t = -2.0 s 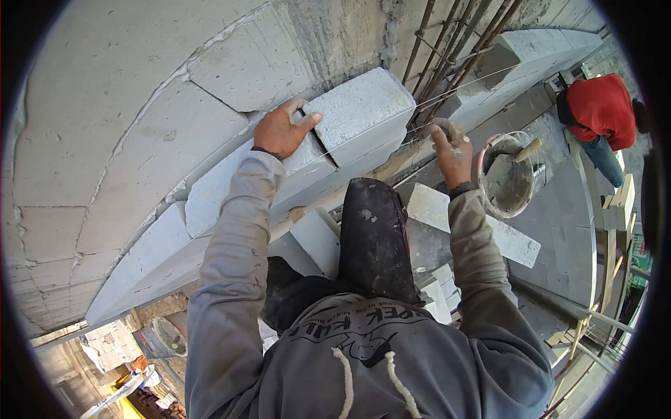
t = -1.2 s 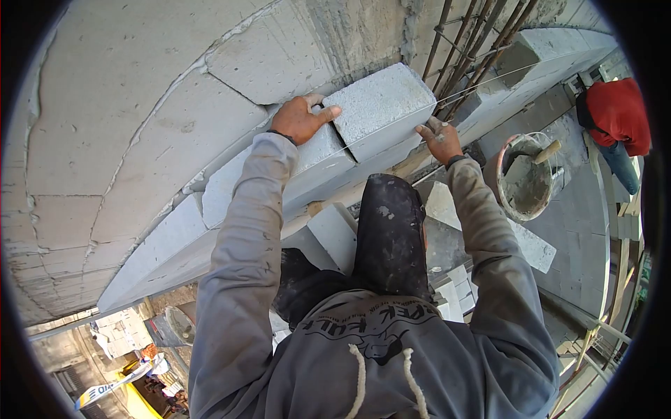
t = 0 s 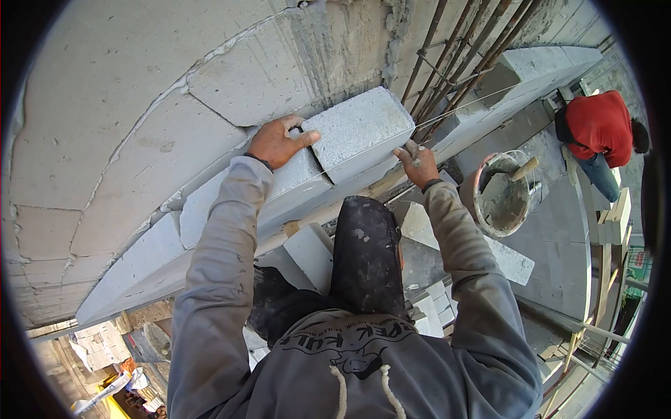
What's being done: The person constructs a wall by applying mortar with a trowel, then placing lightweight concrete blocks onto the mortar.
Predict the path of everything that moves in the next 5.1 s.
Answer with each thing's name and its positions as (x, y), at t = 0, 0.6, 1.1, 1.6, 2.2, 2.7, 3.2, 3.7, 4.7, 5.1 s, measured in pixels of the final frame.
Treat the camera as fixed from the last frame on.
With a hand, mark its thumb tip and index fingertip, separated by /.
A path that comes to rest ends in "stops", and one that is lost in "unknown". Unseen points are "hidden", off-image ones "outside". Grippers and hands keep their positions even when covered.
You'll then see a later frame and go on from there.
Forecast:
right hand: (396, 149)/(400, 138) (397, 149)/(400, 140) (402, 148)/(406, 141) (365, 131)/(370, 122) (367, 136)/(370, 126) (367, 138)/(370, 129) (369, 141)/(372, 130) (367, 137)/(371, 126) (375, 182)/(379, 185) (323, 81)/(321, 102)

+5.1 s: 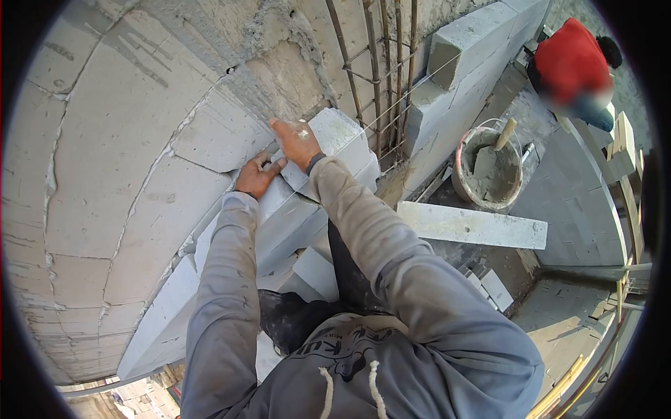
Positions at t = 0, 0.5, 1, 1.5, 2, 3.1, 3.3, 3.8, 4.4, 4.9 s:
left hand: (283, 162)/(272, 156) (277, 166)/(272, 156) (280, 163)/(275, 162) (281, 162)/(265, 160) (285, 161)/(278, 160) (245, 206)/(235, 187) (197, 280)/(196, 265) (69, 306)/(73, 290) unknown
right hand: (266, 121)/(272, 137) (248, 121)/(255, 140) (291, 206)/(293, 205) (345, 240)/(348, 219) (347, 239)/(349, 216) (360, 317)/(369, 293) (357, 344)/(366, 333) (335, 402)/(352, 390) (318, 414)/(336, 406) outside

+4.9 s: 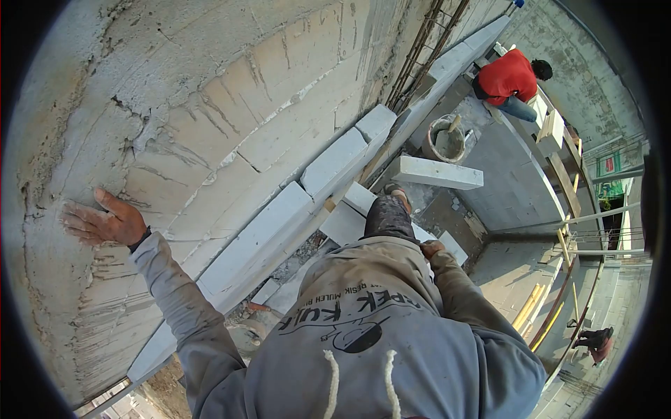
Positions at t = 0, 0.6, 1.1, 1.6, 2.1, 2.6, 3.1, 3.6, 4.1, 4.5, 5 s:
left hand: (102, 184)/(68, 200) (101, 189)/(69, 199) (103, 187)/(70, 200) (109, 196)/(76, 201) (73, 273)/(54, 289) (73, 276)/(57, 289) (140, 316)/(126, 311) (279, 386)/(288, 385) (295, 381)/(301, 376) (306, 370)/(314, 365) (300, 405)/(304, 401)
right hand: (417, 245)/(422, 247) (406, 237)/(407, 235) (394, 236)/(397, 236) (362, 233)/(364, 234) (335, 232)/(340, 232) (301, 217)/(306, 218) (283, 237)/(289, 236) (195, 288)/(196, 278) (136, 350)/(131, 341) (125, 327)/(120, 319) (119, 327)/(117, 312)

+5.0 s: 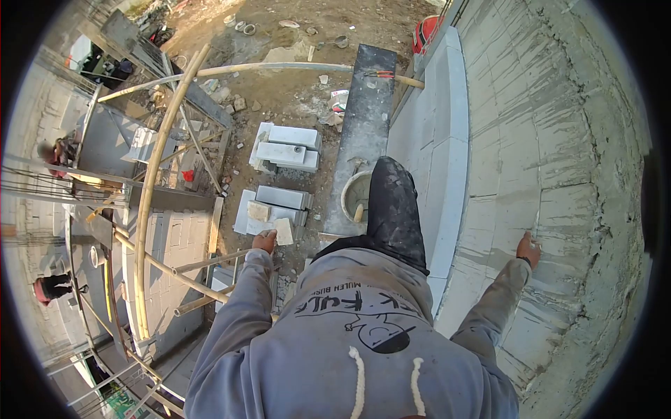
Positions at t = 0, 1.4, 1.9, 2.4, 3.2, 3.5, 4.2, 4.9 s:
wooden-handled mortar trowel: (360, 212) (360, 212) (360, 212) (360, 212) (360, 212) (360, 212) (361, 207) (361, 193)
left hand: (275, 230)/(274, 231) (360, 52)/(356, 58) (389, 18)/(386, 21) (460, 67)/(456, 70) (438, 78)/(437, 78) (406, 75)/(405, 75) (381, 80)/(391, 81) (381, 83)/(392, 85)
right hand: (528, 230)/(530, 241) (514, 11)/(516, 14) (474, 29)/(476, 35) (359, 115)/(348, 120) (353, 142)/(342, 149) (366, 182)/(364, 188) (355, 205)/(352, 206) (362, 187)/(355, 190)

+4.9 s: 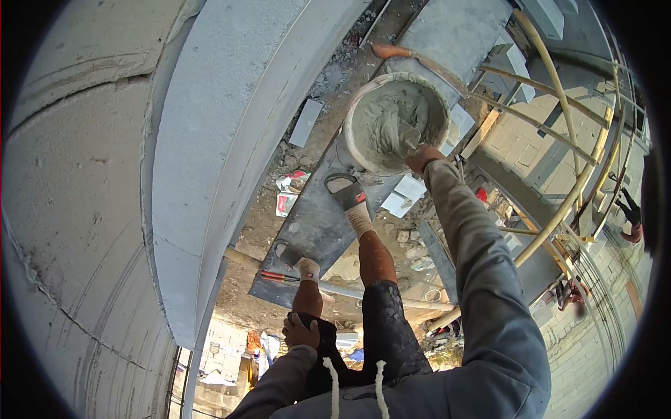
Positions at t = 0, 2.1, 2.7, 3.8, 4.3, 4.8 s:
wooden-handled mortar trowel: (408, 144) (418, 140) (407, 136) (410, 147) (478, 185) (407, 153)
left hand: (315, 323)/(293, 313) (315, 296)/(305, 289) (309, 293)/(302, 287) (311, 295)/(307, 290) (299, 305)/(296, 292) (301, 298)/(299, 293)
right hand: (411, 160)/(416, 156) (407, 178)/(410, 178) (398, 159)/(404, 156) (408, 183)/(409, 182) (474, 241)/(476, 238) (404, 181)/(405, 188)

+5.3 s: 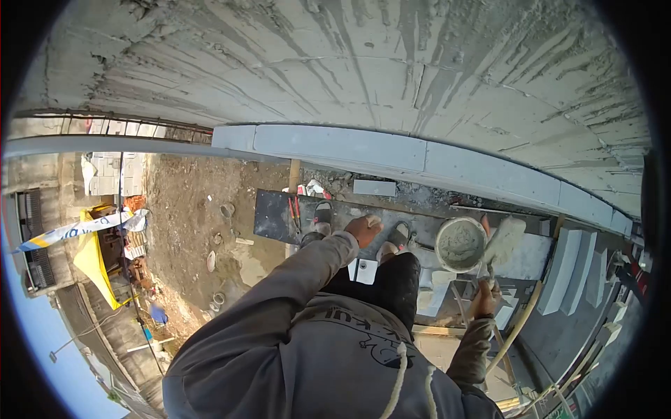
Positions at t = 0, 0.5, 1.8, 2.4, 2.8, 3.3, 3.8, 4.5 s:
wooden-handled mortar trowel: (501, 250) (270, 130) (315, 136) (369, 152) (321, 157) (326, 150) (323, 150) (351, 169)
left hand: (382, 227)/(377, 219) (308, 253)/(292, 251) (313, 255)/(300, 250) (317, 255)/(304, 251) (311, 253)/(299, 249) (302, 180)/(306, 184) (302, 158)/(306, 160) (303, 158)/(306, 159)
right hand: (484, 279)/(484, 280) (291, 157)/(298, 146) (333, 161)/(331, 149) (374, 172)/(373, 159) (316, 177)/(320, 184) (326, 167)/(324, 177) (319, 167)/(319, 176) (332, 203)/(339, 198)

